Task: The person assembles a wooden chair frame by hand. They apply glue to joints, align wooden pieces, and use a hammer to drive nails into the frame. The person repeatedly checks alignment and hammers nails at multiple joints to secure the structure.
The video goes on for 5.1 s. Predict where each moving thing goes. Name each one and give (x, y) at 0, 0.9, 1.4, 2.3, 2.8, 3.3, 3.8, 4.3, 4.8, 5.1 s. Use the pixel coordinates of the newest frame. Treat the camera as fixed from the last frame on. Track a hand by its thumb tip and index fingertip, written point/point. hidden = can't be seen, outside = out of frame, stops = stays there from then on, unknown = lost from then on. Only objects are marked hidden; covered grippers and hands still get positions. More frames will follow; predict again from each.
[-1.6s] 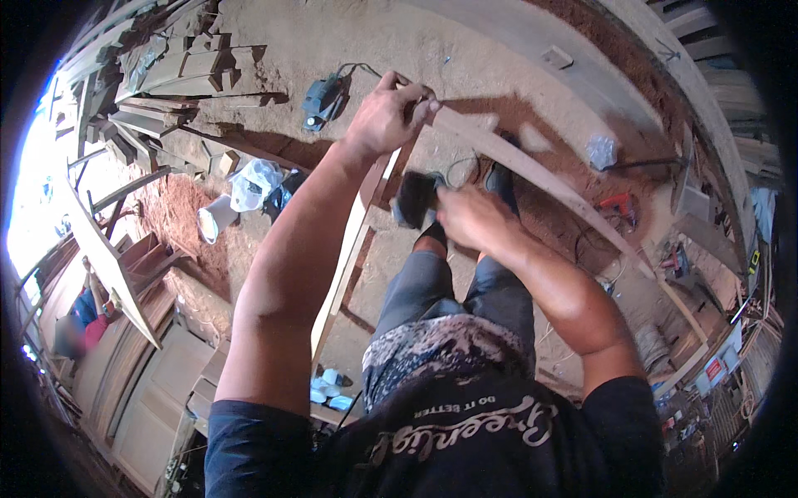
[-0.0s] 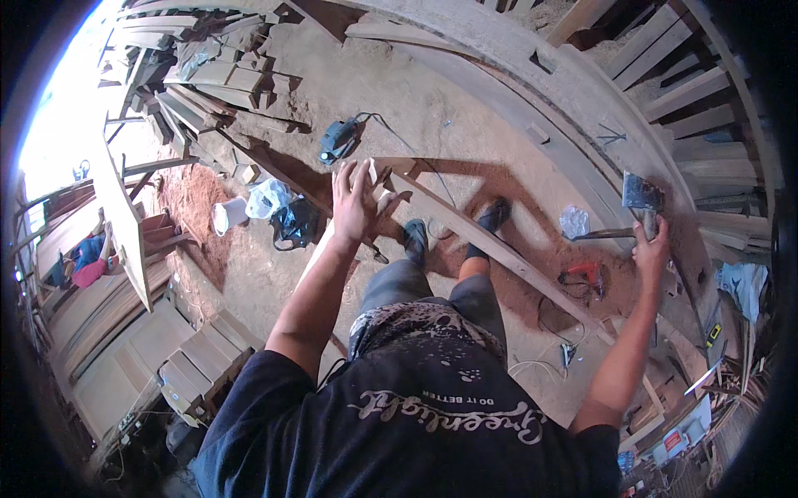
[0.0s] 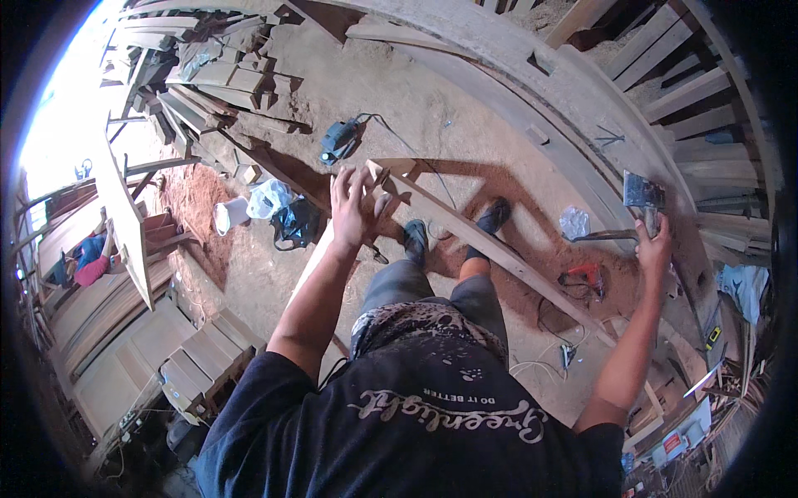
long straight wooden rail: (511, 260) (511, 260) (511, 260) (530, 285) (560, 298) (562, 305) (550, 306) (516, 272) (512, 271) (509, 262)
left hand: (383, 197)/(370, 175) (433, 236)/(431, 232) (504, 259)/(504, 251) (525, 296)/(541, 270) (538, 303)/(552, 281) (532, 302)/(546, 285) (537, 309)/(548, 291) (426, 245)/(409, 235) (379, 183)/(342, 178) (379, 186)/(346, 186)
right hand: (640, 220)/(655, 211) (544, 313)/(546, 315) (508, 358)/(505, 361) (573, 307)/(572, 307) (605, 322)/(600, 327) (618, 349)/(609, 347) (614, 356)/(611, 356) (522, 273)/(532, 243) (381, 193)/(381, 159) (383, 195)/(379, 161)

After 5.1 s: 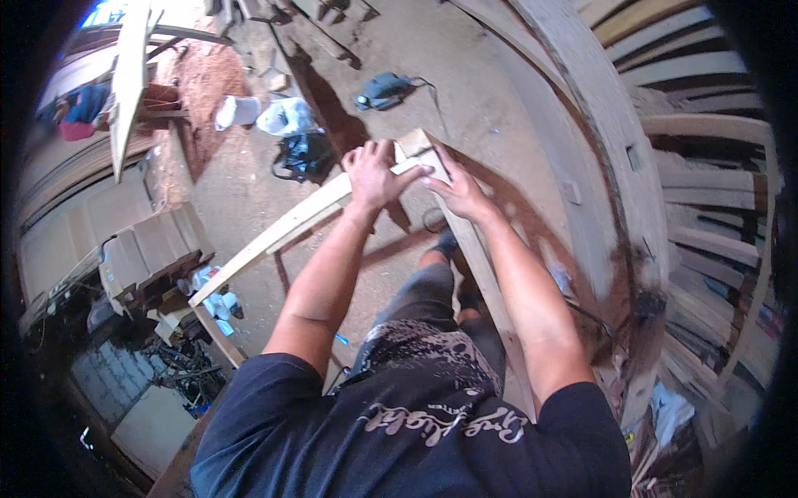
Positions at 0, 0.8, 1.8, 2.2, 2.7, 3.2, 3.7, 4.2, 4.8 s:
hatchet with dark steel head and wooden handle: (648, 324) (644, 323) (426, 106) (415, 74) (381, 69) (395, 111) (401, 122) (446, 113) (477, 170)
long straight wooden rail: (489, 289) (506, 324) (486, 279) (487, 275) (489, 278) (486, 275) (489, 282) (490, 284) (487, 261)
left hand: (428, 172)/(392, 152) (465, 213)/(429, 192) (483, 216)/(484, 220) (490, 217)/(478, 210) (489, 219)/(476, 208) (474, 216)/(471, 214) (473, 219)/(471, 214) (467, 225)/(466, 218) (424, 169)/(451, 185)
right hand: (425, 181)/(437, 144) (639, 324)/(652, 326) (422, 104)/(438, 103) (411, 78)/(432, 81) (383, 71)/(406, 73) (401, 111)/(429, 106) (432, 116)/(427, 118) (447, 115)/(451, 114) (478, 169)/(474, 175)

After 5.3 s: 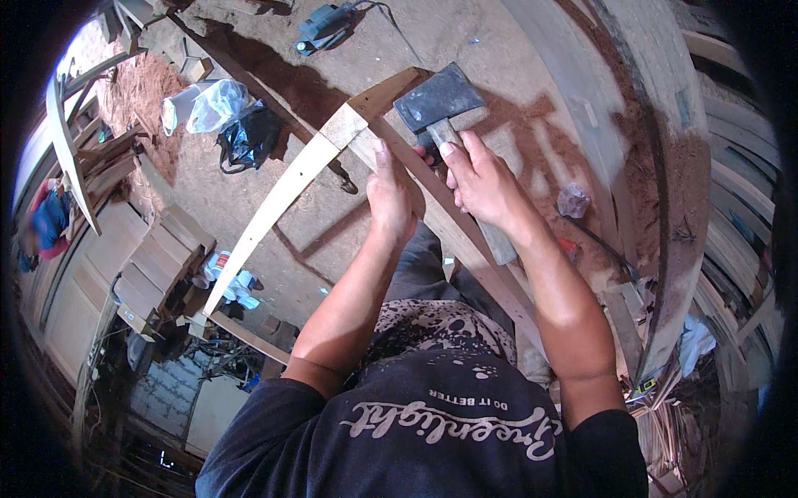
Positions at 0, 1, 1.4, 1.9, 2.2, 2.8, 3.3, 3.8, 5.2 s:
hatchet with dark steel head and wooden handle: (449, 139) (453, 100) (420, 121) (420, 119) (424, 125) (529, 189) (538, 296) (516, 287) (538, 351)
long straight wooden rail: (478, 261) (459, 236) (459, 236) (459, 236) (459, 236) (480, 232) (480, 233) (524, 277) (553, 337)
left hand: (369, 143)/(418, 151) (364, 153)/(328, 123) (358, 150)/(330, 120) (359, 151)/(334, 127) (356, 143)/(335, 121) (415, 202)/(361, 177) (411, 167)/(381, 164) (396, 122)/(397, 124) (420, 125)/(411, 119)
right hand: (444, 148)/(449, 144) (449, 108)/(447, 101) (420, 137)/(433, 119) (419, 129)/(428, 121) (420, 143)/(437, 139) (511, 195)/(520, 193) (542, 278)/(540, 281) (528, 290)/(530, 277) (547, 348)/(545, 339)

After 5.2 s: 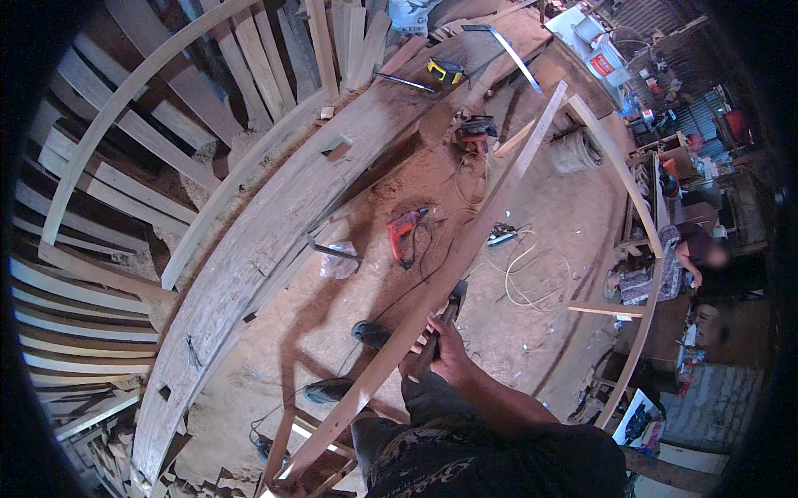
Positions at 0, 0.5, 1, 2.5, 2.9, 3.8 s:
hatchet with dark steel head and wooden handle: (441, 324) (450, 329) (448, 336) (163, 409) (163, 409) (158, 389)
long straight wooden rail: (430, 296) (438, 307) (352, 413) (336, 420) stops
metal nail: hidden hidden hidden (200, 336) (193, 340) outside
left hand: (276, 459)/(279, 458) (279, 459)/(282, 458) (277, 469)/(289, 473) (307, 483)/(315, 479) (320, 474)/(321, 477) outside
right hand: (432, 316)/(431, 312) (444, 316)/(443, 322) (427, 343)/(437, 330) (196, 329)/(188, 323) (191, 327)/(185, 327) (166, 405)/(151, 389)

